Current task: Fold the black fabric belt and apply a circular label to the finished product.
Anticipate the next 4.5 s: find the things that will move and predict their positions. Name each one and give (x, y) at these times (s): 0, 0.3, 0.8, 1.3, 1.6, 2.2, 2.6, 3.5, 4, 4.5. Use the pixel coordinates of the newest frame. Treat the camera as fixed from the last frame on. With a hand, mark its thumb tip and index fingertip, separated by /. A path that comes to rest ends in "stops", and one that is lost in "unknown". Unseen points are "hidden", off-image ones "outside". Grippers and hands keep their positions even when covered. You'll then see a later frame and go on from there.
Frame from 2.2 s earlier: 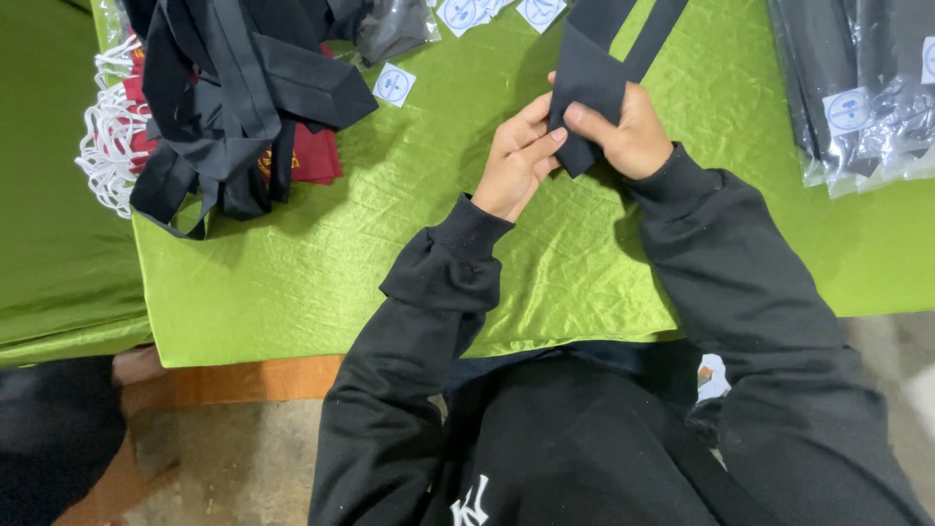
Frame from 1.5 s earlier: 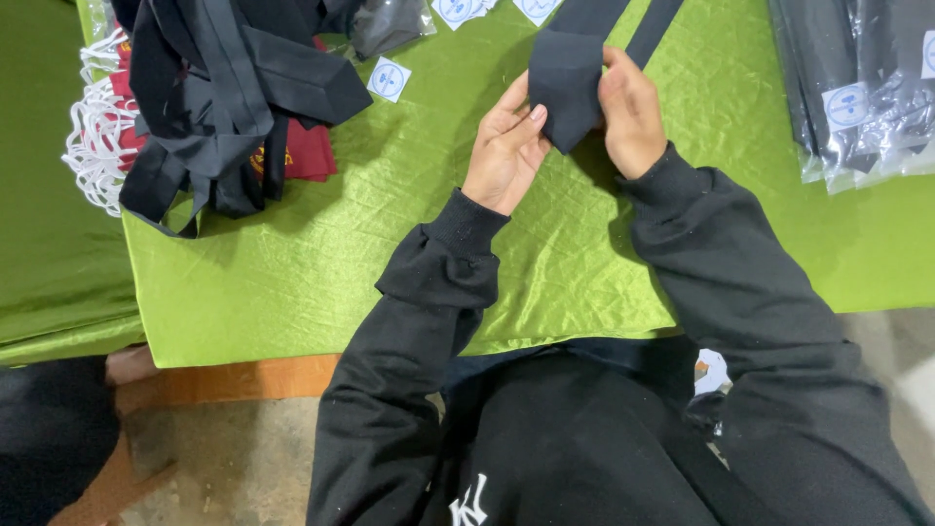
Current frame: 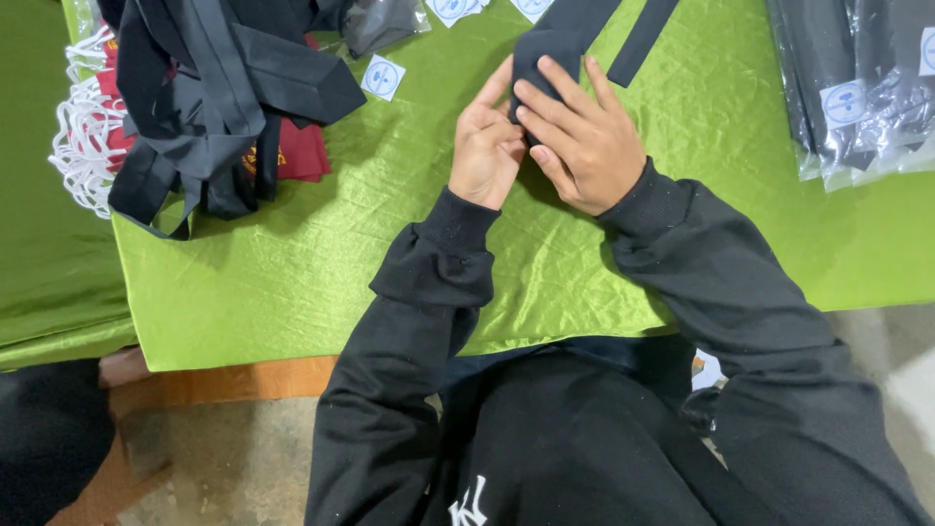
black fabric necktie: (552, 47) (557, 53) (535, 73) (585, 95) (576, 100) (578, 102) (569, 104) (576, 107) (582, 71) (570, 70)
left hand: (526, 132)/(518, 57) (521, 132)/(516, 49) (509, 101)/(492, 51) (564, 120)/(549, 74) (566, 120)/(529, 152) (556, 118)/(557, 116) (564, 125)/(566, 116) (550, 103)/(541, 157) (577, 81)/(564, 125) (572, 95)/(556, 141)
right hand: (530, 147)/(517, 109) (536, 150)/(536, 112) (529, 174)/(521, 180) (594, 75)/(616, 122) (594, 75)/(621, 124) (581, 81)/(598, 102) (586, 73)/(617, 119) (585, 82)/(597, 127) (609, 69)/(604, 104) (573, 88)/(576, 97)

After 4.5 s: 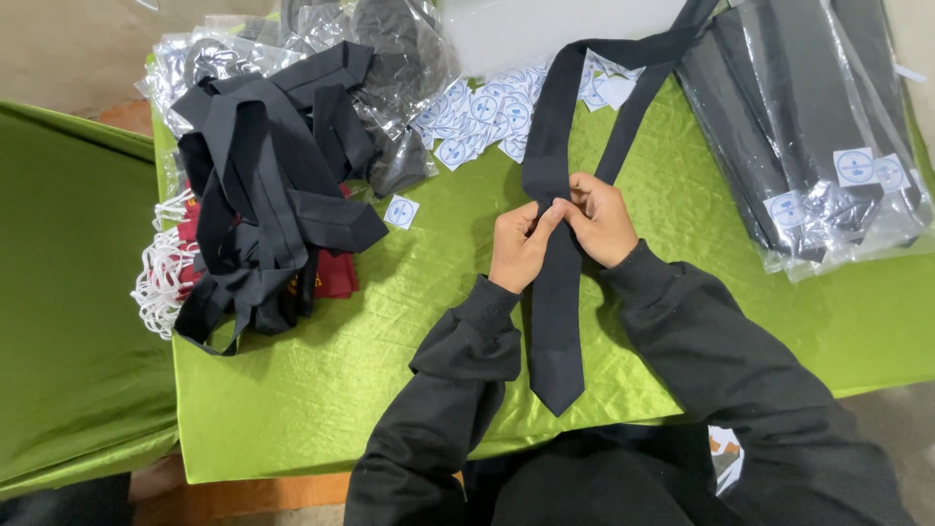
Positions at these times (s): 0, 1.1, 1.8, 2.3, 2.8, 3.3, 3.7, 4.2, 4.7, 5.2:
left hand: (552, 203)/(543, 240) (540, 209)/(538, 241) (539, 207)/(544, 220) (535, 205)/(542, 200) (532, 204)/(536, 228) (532, 205)/(536, 234) (532, 204)/(542, 195) (527, 204)/(536, 221) (525, 205)/(542, 196) (526, 207)/(546, 207)
right hand: (552, 196)/(556, 202) (801, 506)/outside (658, 227)/(673, 245) (559, 210)/(577, 238) (556, 210)/(561, 210) (556, 203)/(556, 218) (551, 202)/(558, 211) (550, 209)/(566, 219) (562, 199)/(569, 226) (560, 203)/(557, 195)

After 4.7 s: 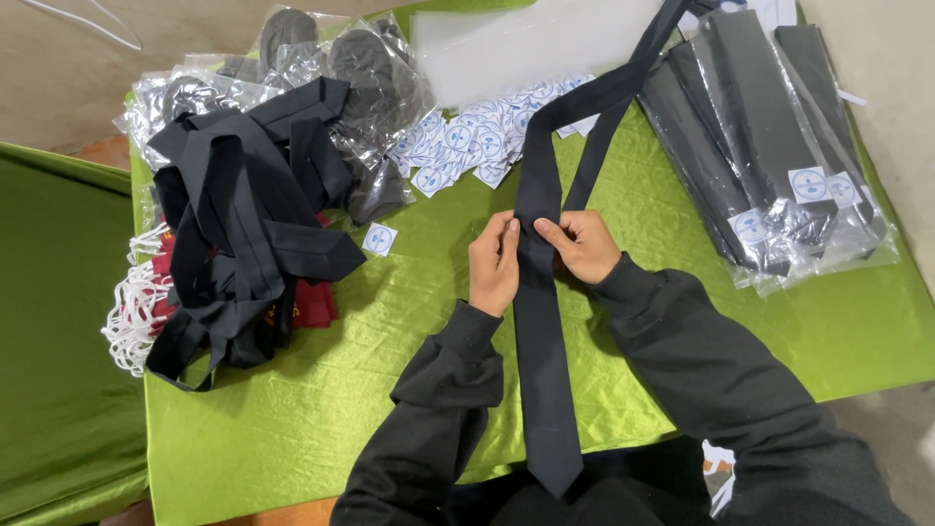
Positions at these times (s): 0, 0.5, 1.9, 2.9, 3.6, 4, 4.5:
black fabric necktie: (538, 207) (537, 209) (546, 232) (534, 240) (540, 250) stops
left hand: (507, 225)/(523, 216) (508, 227)/(527, 226) (525, 225)/(529, 242) (523, 222)/(524, 215) (521, 219)/(527, 238) (524, 224)/(522, 206) (522, 223)/(520, 262)
right hand: (543, 219)/(551, 244) (541, 223)/(538, 215) (552, 219)/(550, 233) (539, 228)/(539, 231) (541, 220)/(556, 240) (539, 220)/(554, 239) (540, 215)/(546, 232)

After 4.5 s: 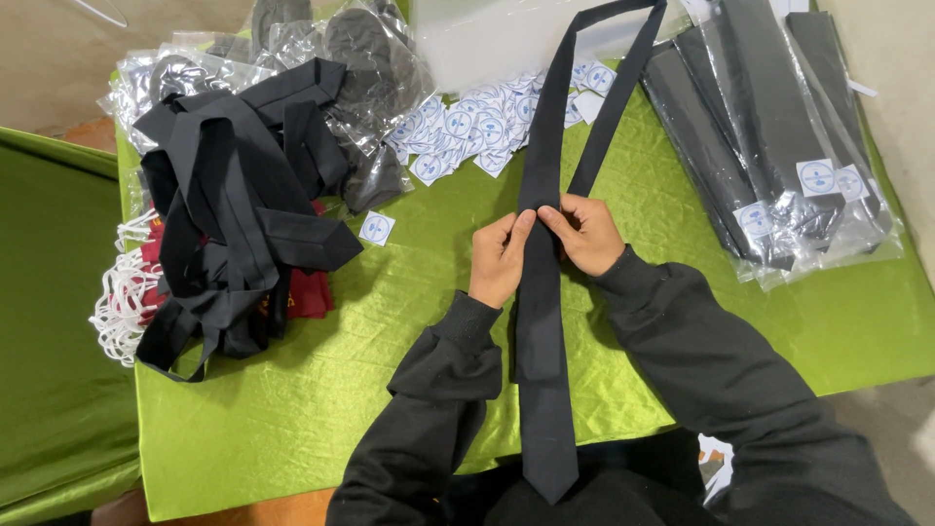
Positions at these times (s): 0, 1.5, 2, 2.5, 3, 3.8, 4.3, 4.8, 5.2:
black fabric necktie: (541, 245) (542, 250) (540, 254) (543, 259) (545, 262) (540, 268) (543, 273) (550, 279) (542, 284)
left hand: (523, 211)/(520, 251) (523, 213)/(530, 208) (527, 218)/(534, 220) (530, 217)/(536, 209) (527, 217)/(533, 228) (525, 219)/(534, 214) (520, 214)/(530, 212) (521, 213)/(532, 238) (516, 223)/(535, 216)
right hand: (540, 204)/(547, 221) (535, 210)/(532, 207) (546, 207)/(554, 224) (543, 205)/(554, 219) (543, 207)/(547, 220) (538, 208)/(546, 222) stops

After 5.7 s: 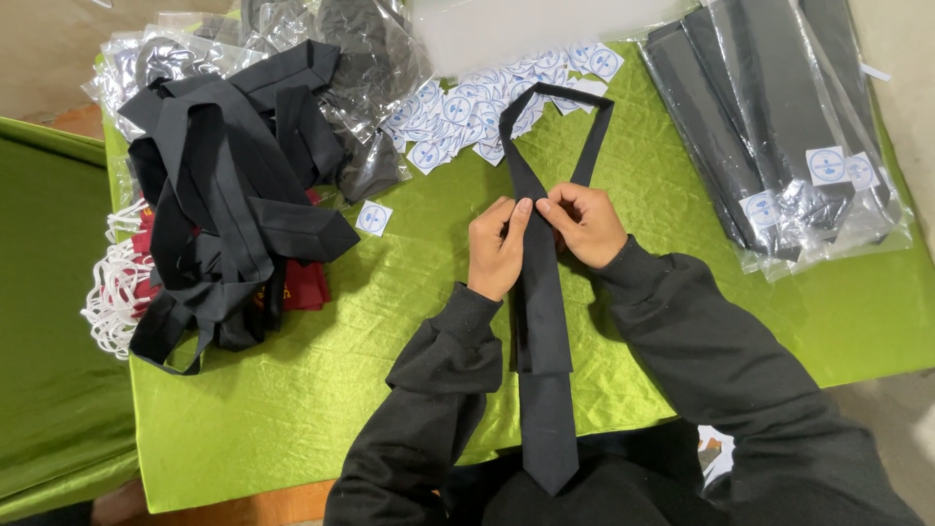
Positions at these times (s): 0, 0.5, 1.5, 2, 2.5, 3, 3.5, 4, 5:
black fabric necktie: (542, 281) (543, 286) (550, 290) (547, 292) (544, 297) (551, 300) (550, 301) stops
left hand: (523, 203)/(529, 233) (522, 224)/(532, 191) (520, 207)/(526, 190) (524, 208)/(532, 186) (526, 234)/(527, 171) (532, 234)/(530, 178) (533, 216)/(534, 182) (535, 217)/(535, 180) (533, 224)/(537, 177)
right hand: (542, 201)/(548, 216) (541, 200)/(543, 204) (536, 209)/(552, 225) (528, 199)/(546, 220) (537, 201)/(538, 210) (544, 200)/(543, 203) (542, 196)/(545, 197) stops

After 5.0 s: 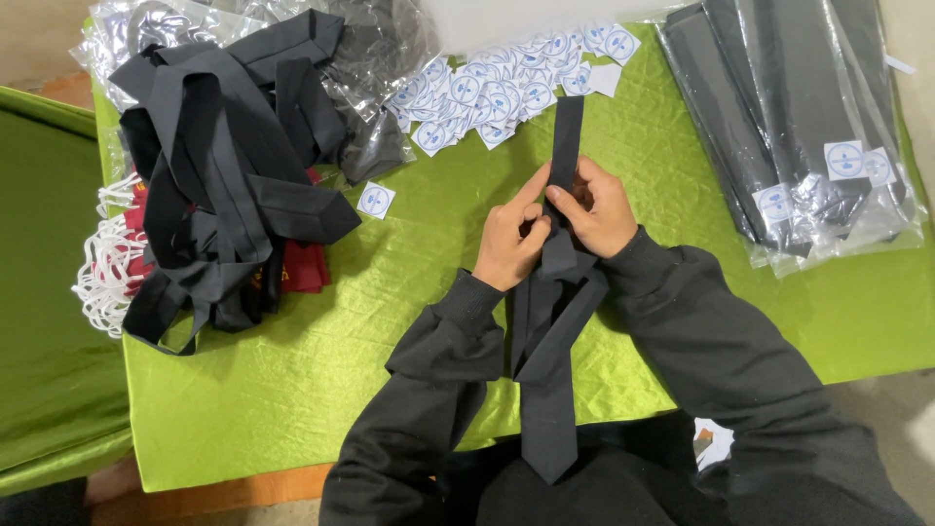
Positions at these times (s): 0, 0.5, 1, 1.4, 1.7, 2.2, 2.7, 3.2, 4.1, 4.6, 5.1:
black fabric necktie: (555, 298) (555, 307) (553, 314) (549, 314) (549, 314) (548, 310) (549, 302) (536, 292) (248, 289) (495, 274) (270, 206)
left hand: (541, 212)/(547, 163) (546, 207)/(550, 168) (542, 217)/(551, 167) (563, 206)/(555, 172) (556, 212)/(559, 179) (567, 221)/(551, 167) (575, 231)/(564, 179) (514, 208)/(531, 166) (207, 295)/(100, 225) (528, 151)/(498, 76) (173, 223)/(176, 197)
right hand: (549, 179)/(547, 185) (558, 181)/(555, 210) (563, 175)/(554, 204) (567, 177)/(566, 217) (547, 183)/(549, 210) (561, 175)/(556, 188) (615, 131)/(616, 121) (634, 107)/(635, 105) (659, 100)/(643, 104) (491, 354)/(444, 284) (609, 142)/(599, 139)

